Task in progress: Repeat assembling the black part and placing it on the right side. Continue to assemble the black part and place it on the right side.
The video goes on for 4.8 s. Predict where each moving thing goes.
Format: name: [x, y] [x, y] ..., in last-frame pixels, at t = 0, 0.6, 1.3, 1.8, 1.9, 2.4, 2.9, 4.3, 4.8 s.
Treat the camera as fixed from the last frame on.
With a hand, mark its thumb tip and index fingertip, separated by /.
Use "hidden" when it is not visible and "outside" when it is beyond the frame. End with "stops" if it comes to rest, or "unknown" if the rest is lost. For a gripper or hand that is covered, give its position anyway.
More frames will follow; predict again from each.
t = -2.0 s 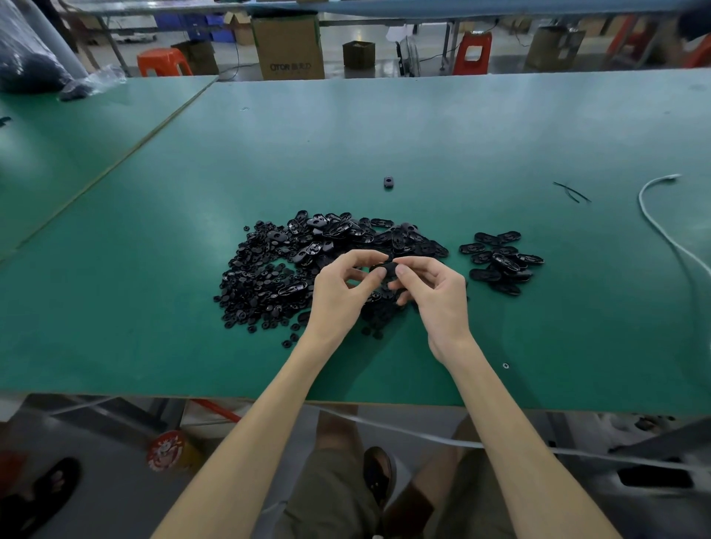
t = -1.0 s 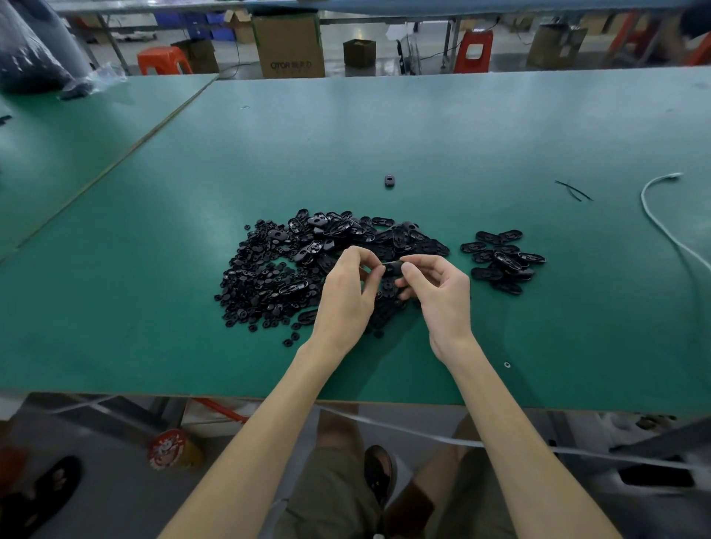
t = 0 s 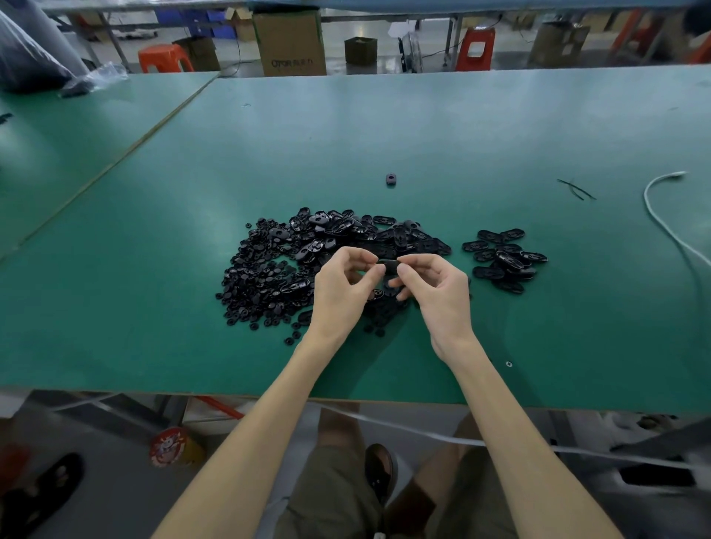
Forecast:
black oval plastic part: [389, 266] [388, 264] [383, 256] [392, 265] [392, 265] [387, 269] [391, 269] [499, 234] [499, 234]
left hand: [381, 268]/[373, 263] [383, 265]/[373, 258] [378, 262]/[374, 248] [384, 272]/[388, 257] [383, 273]/[389, 258] [379, 276]/[388, 265] [383, 275]/[391, 262] [354, 258]/[354, 252] [391, 270]/[391, 264]
right hand: [402, 269]/[400, 264] [401, 269]/[398, 262] [396, 266]/[397, 263] [399, 265]/[398, 264] [399, 265]/[398, 266] [394, 272]/[393, 272] [398, 269]/[396, 271] [416, 256]/[398, 268] [404, 259]/[391, 270]

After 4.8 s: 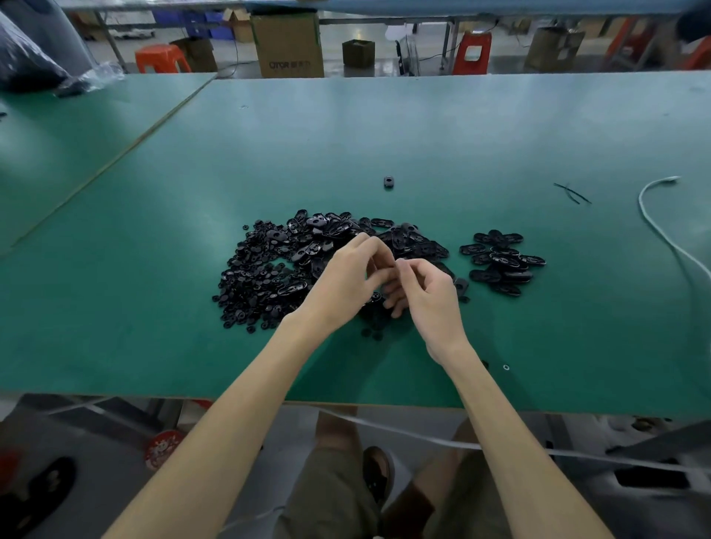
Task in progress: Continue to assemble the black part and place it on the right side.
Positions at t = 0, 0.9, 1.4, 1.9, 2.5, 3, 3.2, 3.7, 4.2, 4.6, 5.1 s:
black oval plastic part: [391, 262] [398, 264] [394, 262] [399, 260] [392, 265] [388, 265] [388, 265] [381, 263] [377, 262] [376, 260] [384, 266]
left hand: [388, 273]/[388, 267] [302, 269]/[296, 266] [361, 256]/[354, 256] [388, 269]/[381, 261] [379, 263]/[379, 263] [383, 262]/[377, 266] [384, 264]/[378, 268] [388, 269]/[368, 256] [387, 271]/[380, 253] [385, 270]/[380, 255] [388, 271]/[390, 256]
right hand: [401, 262]/[389, 273] [401, 274]/[401, 262] [397, 272]/[400, 261] [398, 271]/[406, 260] [387, 275]/[398, 263] [392, 273]/[394, 261] [390, 275]/[392, 262] [395, 275]/[391, 261] [394, 275]/[391, 262] [389, 277]/[391, 268] [400, 270]/[396, 262]

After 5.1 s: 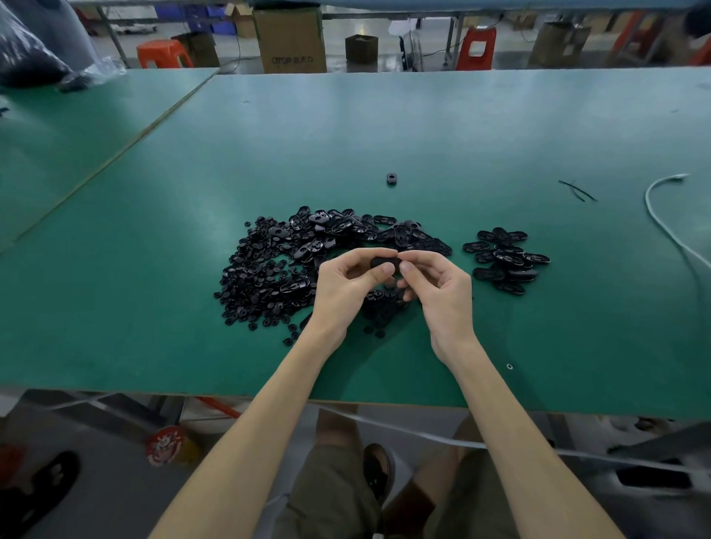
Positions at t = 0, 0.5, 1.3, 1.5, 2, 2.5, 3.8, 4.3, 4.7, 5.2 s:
black oval plastic part: [387, 263] [394, 268] [386, 272] [386, 272] [399, 267] [400, 267] [400, 266] [396, 265] [396, 267] [400, 269]
left hand: [391, 269]/[393, 254] [394, 274]/[395, 262] [385, 278]/[392, 269] [385, 278]/[392, 268] [394, 273]/[394, 257] [387, 267]/[394, 258] [388, 264]/[390, 262] [367, 251]/[366, 255] [378, 258]/[374, 261] [394, 274]/[390, 274]
right hand: [403, 268]/[399, 260] [410, 268]/[405, 262] [403, 273]/[400, 269] [402, 272]/[399, 269] [413, 265]/[408, 262] [412, 261]/[412, 262] [408, 264]/[411, 262] [411, 262]/[414, 260] [410, 263]/[413, 261] [406, 264]/[408, 263]

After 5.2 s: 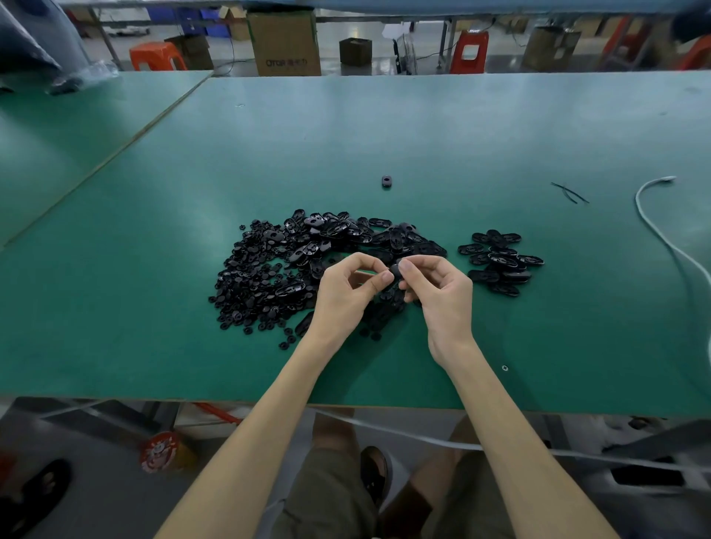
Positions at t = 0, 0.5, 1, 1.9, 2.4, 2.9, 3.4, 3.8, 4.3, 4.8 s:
left hand: [390, 276]/[386, 276] [393, 280]/[383, 271] [394, 280]/[388, 267] [398, 284]/[391, 269] [388, 277]/[388, 260] stops

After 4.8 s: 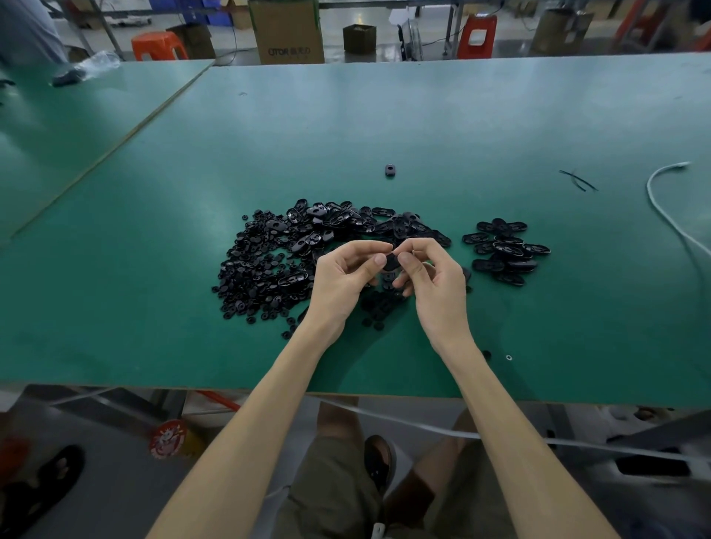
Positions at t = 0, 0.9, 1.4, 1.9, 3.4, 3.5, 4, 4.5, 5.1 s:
black oval plastic part: [392, 260] [386, 260] [396, 256] [393, 257] [397, 263] [399, 262] [402, 255] [492, 223] [486, 238]
left hand: [382, 259]/[387, 250] [378, 253]/[382, 254] [390, 264]/[389, 254] [390, 262]/[388, 253] [391, 270]/[393, 258] [393, 268]/[392, 256] [394, 261]/[395, 250] [470, 229]/[478, 219] [372, 220]/[377, 221]
right hand: [403, 255]/[398, 256] [396, 254]/[392, 254] [396, 255]/[404, 248] [400, 255]/[399, 247] [400, 257]/[401, 256] [403, 256]/[403, 254] [410, 254]/[409, 247] [415, 267]/[409, 265] [407, 263]/[403, 254]

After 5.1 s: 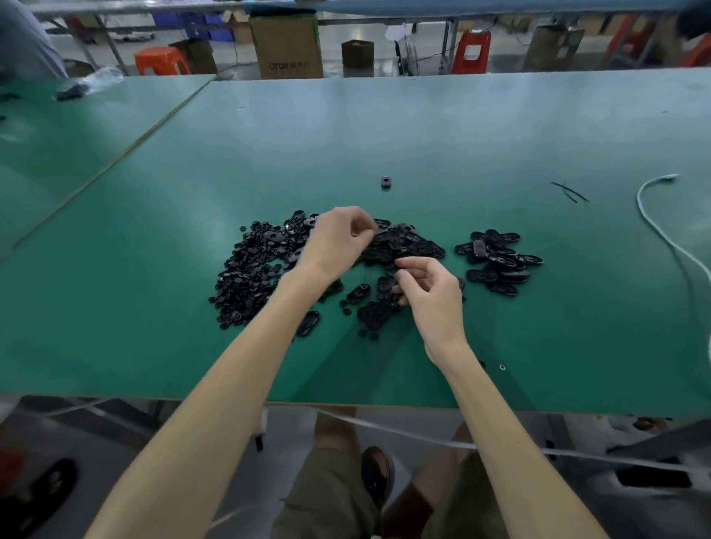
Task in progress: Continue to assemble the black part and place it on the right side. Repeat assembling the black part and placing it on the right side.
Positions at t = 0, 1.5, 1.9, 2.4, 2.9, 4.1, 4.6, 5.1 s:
black oval plastic part: hidden [381, 274] [386, 277] [386, 275] [386, 272] [390, 264] [393, 260] [390, 270]
left hand: [368, 232]/[373, 232] [316, 276]/[311, 275] [316, 266]/[311, 264] [373, 265]/[373, 265] [371, 269]/[370, 268] [382, 264]/[382, 256] [384, 259]/[387, 250] [381, 277]/[383, 265]

